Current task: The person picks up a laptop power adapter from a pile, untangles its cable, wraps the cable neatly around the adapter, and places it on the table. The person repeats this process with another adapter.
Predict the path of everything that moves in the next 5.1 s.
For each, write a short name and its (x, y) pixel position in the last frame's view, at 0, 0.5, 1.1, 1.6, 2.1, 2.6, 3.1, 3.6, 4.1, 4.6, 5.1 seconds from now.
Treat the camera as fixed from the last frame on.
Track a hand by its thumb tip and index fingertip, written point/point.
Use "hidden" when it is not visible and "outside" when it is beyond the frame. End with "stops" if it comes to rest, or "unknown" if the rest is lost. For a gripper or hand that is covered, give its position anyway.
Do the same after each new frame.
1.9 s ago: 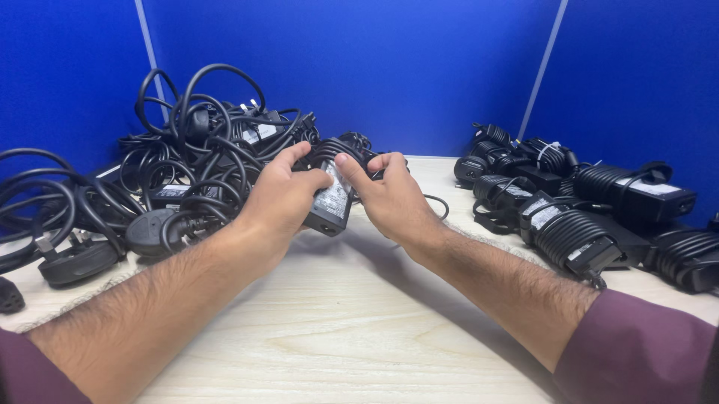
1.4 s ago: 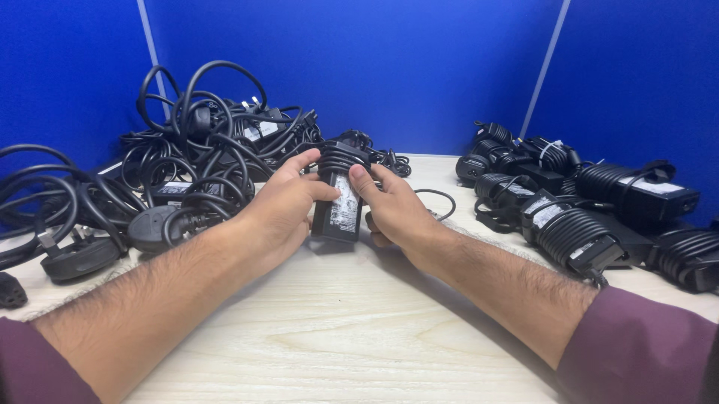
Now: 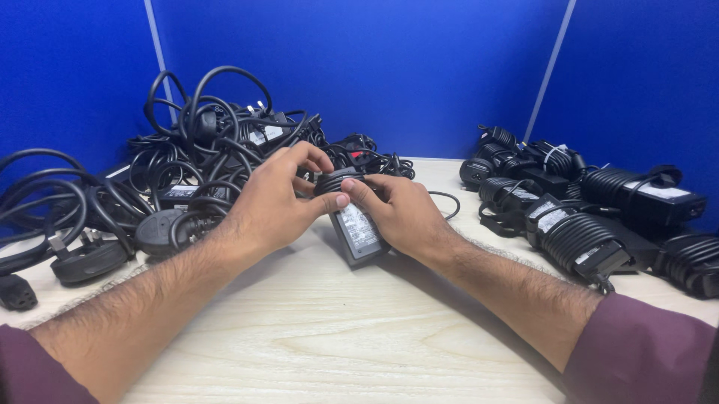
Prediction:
black laptop power adapter with coiled cable: (353, 220) (354, 225) (350, 252) (350, 249) (356, 237) (361, 242) (364, 250) (365, 251) (366, 250) (369, 186) (352, 169)
left hand: (345, 200)/(324, 172) (338, 203)/(323, 189) (336, 251)/(340, 170) (321, 191)/(336, 208) (338, 188)/(350, 185) (338, 207)/(351, 195) (347, 237)/(350, 217) (344, 250)/(350, 214) (348, 249)/(347, 221) (348, 175)/(363, 169) (320, 159)/(339, 169)
right hand: (348, 185)/(354, 191) (342, 191)/(355, 200) (327, 222)/(338, 218) (327, 220)/(328, 207) (342, 204)/(341, 195) (342, 203)/(344, 206) (346, 211)/(338, 215) (361, 204)/(342, 211) (360, 213)/(352, 219) (372, 181)/(358, 184) (336, 200)/(340, 194)

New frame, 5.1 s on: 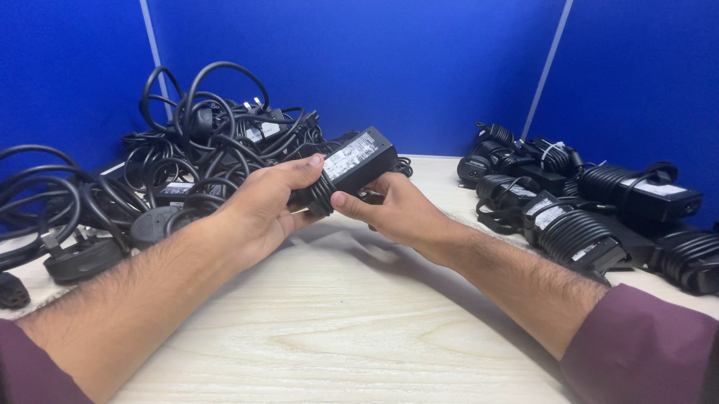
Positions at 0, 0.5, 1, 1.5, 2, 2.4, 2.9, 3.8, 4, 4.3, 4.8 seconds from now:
black laptop power adapter with coiled cable: (349, 168) (349, 170) (351, 157) (357, 163) (356, 163) (355, 158) (349, 166) (361, 172) (365, 172) (359, 173) (359, 187)
left hand: (318, 158)/(337, 168) (319, 159)/(337, 167) (338, 184)/(337, 165) (352, 199)/(330, 163) (331, 177)/(331, 157) (336, 174)/(334, 156) (337, 177)/(335, 170) (337, 187)/(341, 129) (345, 201)/(350, 116) (340, 199)/(340, 174) (336, 223)/(339, 179)
right hand: (334, 199)/(338, 193) (331, 196)/(333, 198) (346, 183)/(352, 208) (353, 167)/(379, 212) (339, 183)/(348, 221) (341, 179)/(371, 223) (332, 203)/(342, 210) (356, 141)/(328, 204) (355, 145)/(328, 195) (351, 165)/(337, 228) (349, 191)/(351, 242)

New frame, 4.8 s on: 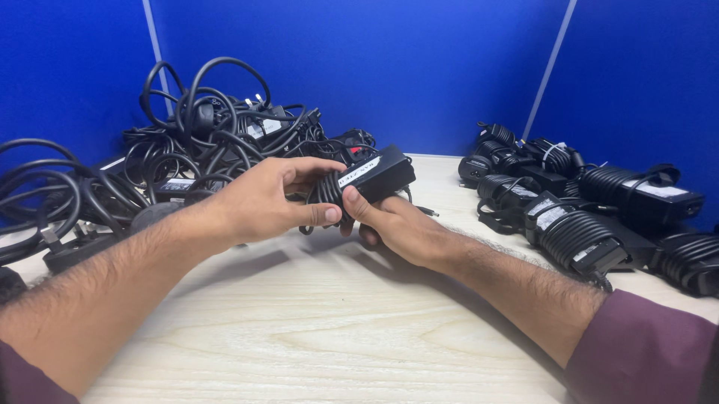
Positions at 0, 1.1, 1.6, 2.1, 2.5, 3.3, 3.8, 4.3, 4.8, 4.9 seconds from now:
black laptop power adapter with coiled cable: (362, 183) (341, 204) (341, 184) (340, 178) (340, 171) (346, 174) (341, 182) stops
left hand: (338, 219)/(341, 175) (316, 181)/(345, 186) (311, 166)/(341, 179) (319, 169)/(333, 166) (313, 175)/(327, 164) (316, 177)/(330, 171) (325, 186)/(333, 176) (328, 197)/(323, 176) (332, 204)/(321, 186) (334, 208)/(318, 183)
right hand: (352, 187)/(352, 238) (322, 240)/(324, 224) (324, 218)/(324, 210) (337, 200)/(340, 220) (355, 178)/(356, 228) (360, 177)/(366, 225) (340, 206)/(334, 222) (340, 208)/(341, 219) (343, 210)/(340, 211) (343, 212)/(346, 222)

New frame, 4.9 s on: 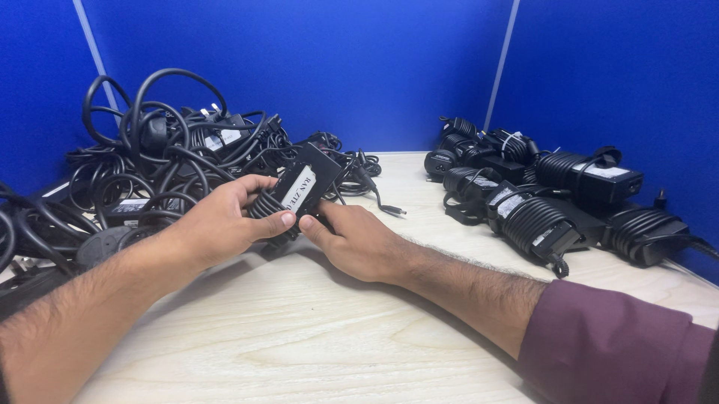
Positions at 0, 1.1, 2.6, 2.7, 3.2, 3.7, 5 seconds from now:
left hand: (297, 215)/(281, 190) (305, 218)/(288, 176) (306, 212)/(287, 182) (305, 213)/(285, 186) (311, 212)/(289, 189) (308, 221)/(285, 200) (289, 208)/(299, 208)
right hand: (306, 218)/(312, 228) (306, 216)/(320, 231) (306, 211)/(323, 234) (304, 208)/(320, 227) (306, 206)/(321, 215) (304, 217)/(317, 230) (303, 214)/(302, 220)

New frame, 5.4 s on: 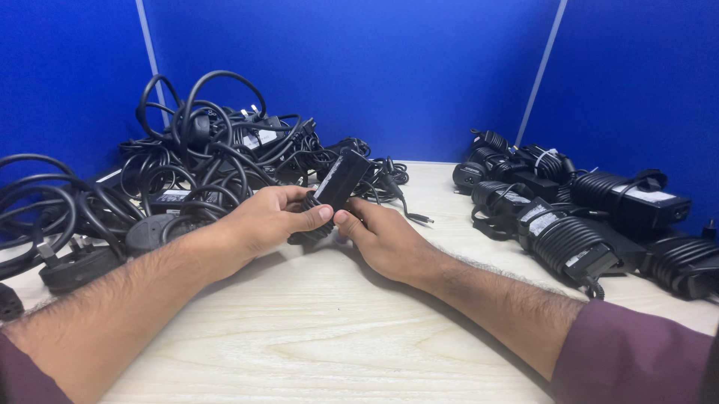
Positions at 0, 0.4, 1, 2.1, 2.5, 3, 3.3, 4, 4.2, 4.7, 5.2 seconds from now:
black laptop power adapter with coiled cable: (334, 193) (338, 183) (323, 187) (342, 183) (339, 183) (336, 188) (345, 185) (346, 187) (344, 185) (356, 186) (361, 187)
left hand: (332, 210)/(324, 209) (340, 220)/(314, 179) (351, 230)/(313, 192) (339, 233)/(318, 151) (326, 176)/(339, 200) (329, 193)/(339, 206) (350, 215)/(334, 173) (351, 230)/(326, 177) (345, 227)/(323, 177) (329, 178)/(347, 167) (343, 202)/(348, 172)
right hand: (339, 214)/(338, 221) (344, 214)/(346, 221) (344, 213)/(341, 223) (329, 200)/(340, 241) (336, 204)/(331, 224) (333, 218)/(351, 223) (341, 212)/(342, 209) (351, 189)/(349, 245) (340, 189)/(339, 240) (376, 173)/(358, 210) (379, 173)/(364, 215)

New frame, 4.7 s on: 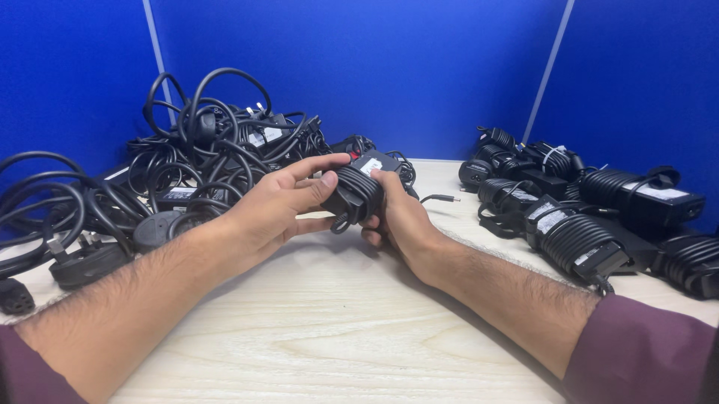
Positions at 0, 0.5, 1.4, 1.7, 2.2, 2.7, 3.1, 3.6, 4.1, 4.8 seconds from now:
black laptop power adapter with coiled cable: (358, 184) (363, 185) (338, 178) (327, 181) (316, 185) (315, 187) (314, 182) (334, 183) (337, 192) (353, 189)
left hand: (332, 176)/(349, 165) (346, 200)/(351, 170) (336, 206)/(324, 182) (328, 188)/(336, 193) (316, 179)/(329, 200) (309, 178)/(328, 197) (318, 178)/(330, 197) (347, 203)/(312, 183) (325, 193)/(336, 188) (354, 208)/(348, 173)
right hand: (378, 171)/(360, 208) (382, 171)/(367, 214) (342, 203)/(346, 208) (327, 217)/(338, 207) (325, 219)/(342, 189) (338, 212)/(335, 184) (337, 220)/(343, 186) (339, 217)/(342, 211) (340, 229)/(346, 204) (351, 216)/(353, 194)

